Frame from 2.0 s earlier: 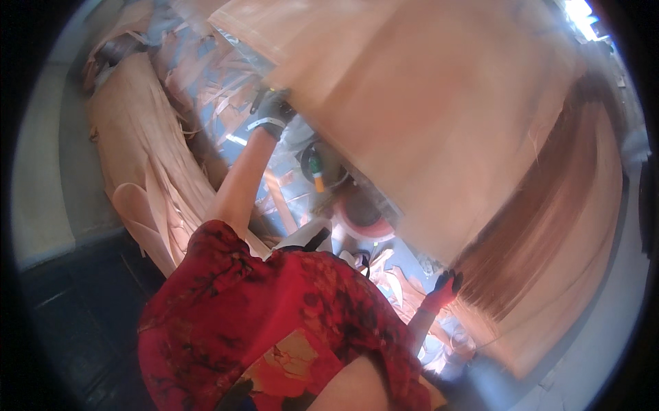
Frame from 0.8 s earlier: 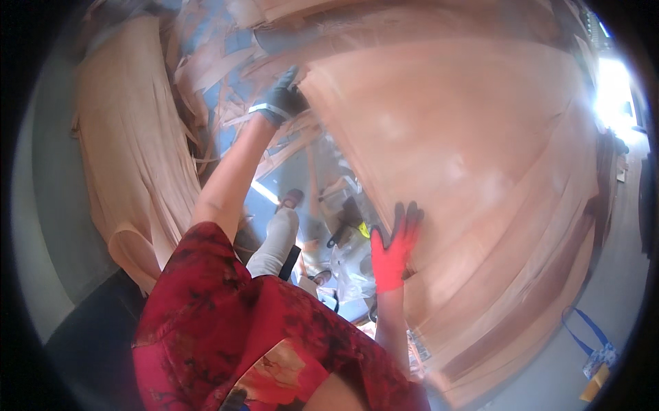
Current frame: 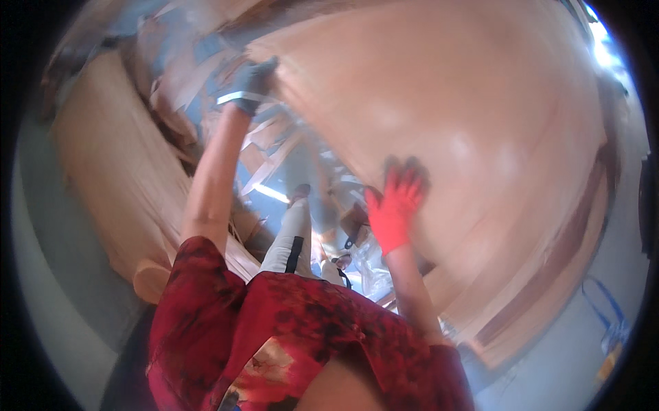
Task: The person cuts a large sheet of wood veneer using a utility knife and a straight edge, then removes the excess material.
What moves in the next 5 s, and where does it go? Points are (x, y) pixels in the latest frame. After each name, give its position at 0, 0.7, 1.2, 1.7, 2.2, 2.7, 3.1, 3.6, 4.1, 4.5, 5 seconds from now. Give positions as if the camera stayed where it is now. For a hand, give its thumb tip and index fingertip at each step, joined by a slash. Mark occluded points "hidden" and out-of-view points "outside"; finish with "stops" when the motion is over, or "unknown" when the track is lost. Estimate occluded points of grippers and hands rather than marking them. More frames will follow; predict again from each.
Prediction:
green and yellow utility knife: hidden hidden hidden hidden hidden hidden (419, 354) (484, 331) (514, 313) (550, 261) (575, 218)
left hand: (274, 63)/(273, 73) (260, 65)/(265, 59) (237, 152)/(236, 150) (310, 282)/(306, 278) (360, 283)/(357, 279) (405, 328)/(404, 323) (466, 330)/(478, 322) (488, 315)/(500, 308) (493, 301)/(501, 293) (548, 262)/(552, 257) (570, 197)/(575, 193)
right hand: (368, 191)/(392, 164) (334, 152)/(367, 123) (355, 284)/(363, 269) (395, 294)/(406, 289) (390, 293)/(396, 288) (397, 347)/(397, 341) (420, 360)/(420, 358) (484, 339)/(487, 334) (516, 316)/(516, 311) (553, 266)/(552, 262) (578, 225)/(579, 220)

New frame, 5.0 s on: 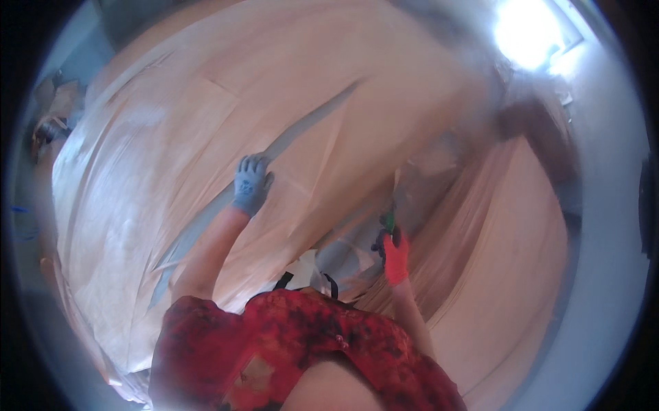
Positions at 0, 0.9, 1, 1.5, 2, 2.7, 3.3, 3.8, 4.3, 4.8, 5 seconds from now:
green and yellow utility knife: (390, 221) (374, 113) (366, 115) (354, 102) (351, 107) (368, 93) (346, 88) (346, 88) (363, 73) (372, 99) (367, 100)
large split veneer sheet: (257, 134) (257, 134) (257, 134) (257, 134) (257, 134) (257, 134) (257, 134) (257, 134) (257, 134) (257, 134) (284, 124)
left hand: (270, 172)/(266, 157) (324, 103)/(324, 93) (320, 103)/(321, 94) (322, 102)/(321, 94) (320, 108)/(321, 96) (323, 116)/(316, 115) (298, 133)/(295, 140) (237, 197)/(235, 203) (162, 285)/(152, 282) (317, 163)/(303, 153) (305, 166)/(300, 158)
right hand: (382, 231)/(384, 217) (375, 118)/(374, 114) (369, 120)/(368, 113) (356, 108)/(356, 99) (353, 113)/(349, 102) (369, 99)/(368, 91) (349, 95)/(347, 89) (349, 93)/(348, 86) (361, 78)/(361, 74) (369, 104)/(370, 97) (366, 105)/(365, 98)

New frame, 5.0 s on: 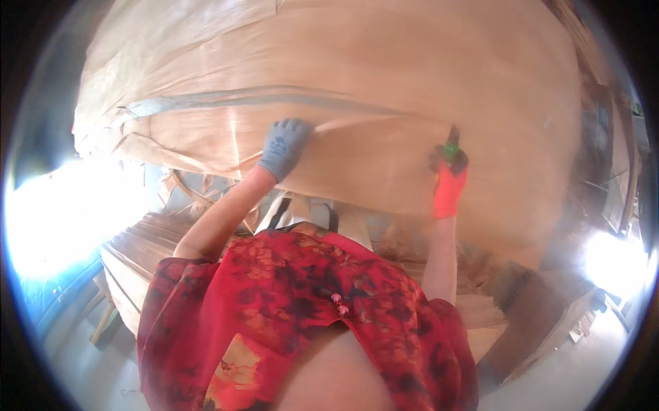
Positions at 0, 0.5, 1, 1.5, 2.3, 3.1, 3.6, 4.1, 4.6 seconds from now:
green and yellow utility knife: (450, 152) (437, 150) (431, 153) (437, 159) stops
left hand: (305, 140)/(309, 128) (304, 110)/(292, 118) (304, 101)/(289, 110) (295, 93)/(282, 95) (351, 127)/(348, 98) (328, 142)/(324, 114) (340, 108)/(338, 85) (336, 113)/(338, 88) (333, 105)/(338, 85)
right hand: (441, 155)/(451, 148) (436, 160)/(439, 149) (443, 155)/(449, 139) (372, 115)/(376, 92) (367, 114)/(377, 86) (365, 115)/(370, 90) (366, 112)/(368, 87) (301, 146)/(291, 130) (325, 182)/(317, 176)

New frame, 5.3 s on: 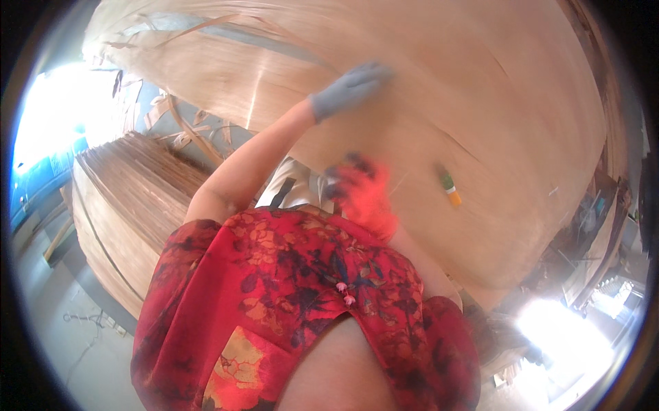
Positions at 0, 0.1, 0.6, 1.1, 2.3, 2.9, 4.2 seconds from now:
long piece of white tape: (331, 187) (348, 176) (375, 100) hidden (385, 86) (374, 88) (375, 91)
left hand: (374, 88)/(388, 76) (372, 89)/(387, 77) (383, 102)/(394, 83) (382, 97)/(390, 77) (365, 103)/(359, 100) (358, 95)/(351, 106) (351, 106)/(346, 112)
right hand: (338, 196)/(333, 187) (363, 166)/(363, 154) (394, 83)/(393, 78) (390, 82)/(399, 68) (380, 118)/(400, 89) (380, 118)/(400, 88) (375, 116)/(362, 98)

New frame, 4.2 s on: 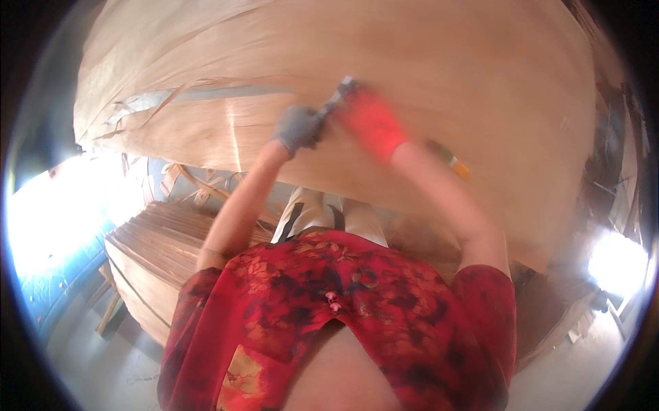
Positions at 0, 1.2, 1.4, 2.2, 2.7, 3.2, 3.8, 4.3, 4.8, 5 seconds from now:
green and yellow utility knife: (449, 159) (449, 159) (449, 159) (449, 159) (443, 155) (442, 159) (311, 114) (296, 94) (321, 110) (313, 110)
short piece of white tape: hidden (421, 120) (439, 117) stops
left hand: (323, 117)/(321, 124) (417, 120)/(416, 133) (435, 118)/(433, 130) (423, 126)/(422, 139) (321, 93)/(307, 67) (292, 98)/(287, 74) (272, 98)/(276, 84) (267, 99)/(262, 80) (267, 95)/(264, 78) (266, 86)/(266, 78)
right hand: (349, 118)/(332, 106) (462, 125)/(475, 97) (454, 129)/(461, 104) (444, 129)/(434, 116) (446, 169)/(453, 147) (442, 170)/(447, 150) (308, 127)/(321, 107) (302, 109)/(305, 84) (331, 125)/(328, 98) (318, 115)/(325, 93)

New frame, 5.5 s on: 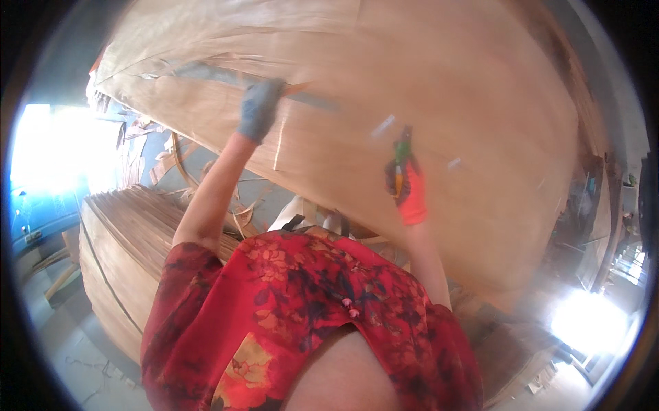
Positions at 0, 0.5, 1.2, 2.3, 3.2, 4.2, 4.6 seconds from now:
green and yellow utility knife: (402, 156) (367, 146) (292, 90) (226, 123) (251, 79) (244, 93) (214, 137)
long thin veneer strip: (257, 82) (200, 186) hidden hidden hidden hidden hidden
thin veneer sliver: hidden hidden (225, 96) (152, 175) (190, 100) (170, 194) hidden
left hand: (276, 94)/(282, 84) (241, 248)/(241, 241) (219, 103)/(212, 80) (161, 161)/(162, 147) (201, 100)/(203, 103) (168, 198)/(174, 200) (185, 156)/(196, 150)
right hand: (407, 155)/(397, 150) (352, 152)/(359, 144) (311, 92)/(308, 80) (222, 137)/(223, 129) (257, 88)/(257, 72) (247, 89)/(251, 76) (214, 125)/(228, 93)

